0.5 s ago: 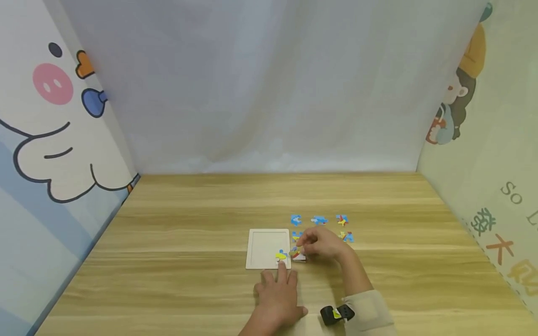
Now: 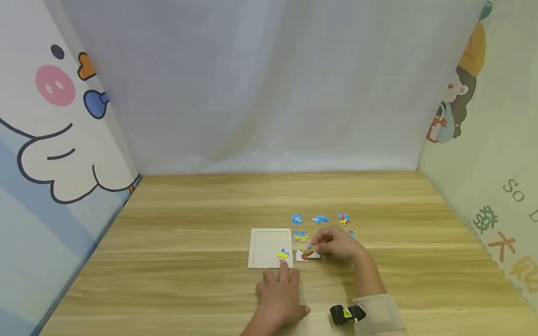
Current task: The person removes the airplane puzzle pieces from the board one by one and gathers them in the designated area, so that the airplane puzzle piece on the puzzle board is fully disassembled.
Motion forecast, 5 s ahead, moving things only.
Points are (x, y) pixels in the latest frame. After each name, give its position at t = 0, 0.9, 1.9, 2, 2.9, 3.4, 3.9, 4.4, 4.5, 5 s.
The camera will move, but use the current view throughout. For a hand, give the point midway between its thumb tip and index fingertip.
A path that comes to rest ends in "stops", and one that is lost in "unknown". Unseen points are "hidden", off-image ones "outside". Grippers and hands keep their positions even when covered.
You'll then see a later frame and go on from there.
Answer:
red, white and yellow puzzle piece: (308, 252) (327, 254) stops
left hand: (298, 282) (298, 282) (297, 282) (298, 282) (283, 268) (267, 261) (264, 267) stops
right hand: (310, 243) (323, 243) (324, 245) (323, 245) (308, 241) (297, 242) (296, 239) (285, 245) (282, 245) (276, 249)

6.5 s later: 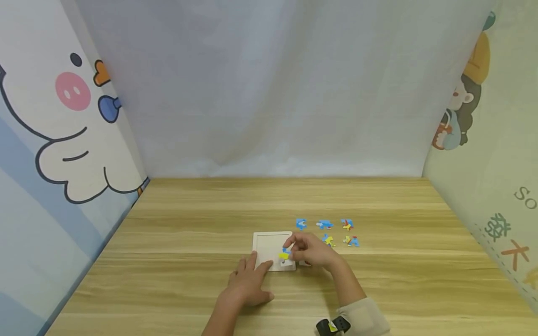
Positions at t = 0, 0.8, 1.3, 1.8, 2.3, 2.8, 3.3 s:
yellow, blue and white corner puzzle piece: (285, 257) (306, 252) (319, 250) (330, 249) (340, 250) (353, 252) (356, 255)
right hand: (284, 248) (303, 243) (315, 241) (326, 240) (336, 242) (346, 242) (350, 247)

